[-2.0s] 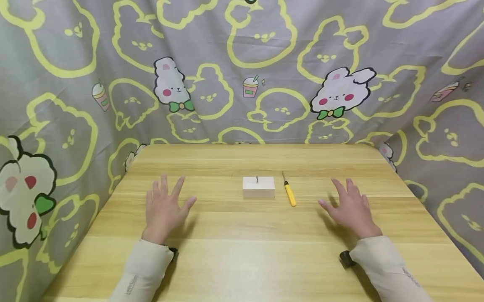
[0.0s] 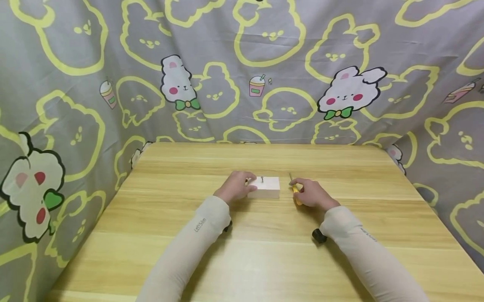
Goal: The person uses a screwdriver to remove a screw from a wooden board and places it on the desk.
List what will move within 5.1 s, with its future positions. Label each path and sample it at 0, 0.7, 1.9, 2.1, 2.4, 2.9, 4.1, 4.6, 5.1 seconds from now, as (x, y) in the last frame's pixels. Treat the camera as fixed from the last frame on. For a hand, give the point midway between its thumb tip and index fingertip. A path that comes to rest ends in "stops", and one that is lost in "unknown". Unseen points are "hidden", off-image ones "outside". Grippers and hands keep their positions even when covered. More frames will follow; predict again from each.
yellow-handled screwdriver: (295, 190) (293, 186) (299, 164) (299, 160) (294, 156) (285, 157) (273, 156) (269, 156) (268, 156)
right hand: (294, 191) (295, 186) (298, 163) (300, 157) (299, 148) (290, 147) (274, 149) (269, 149) (267, 146)

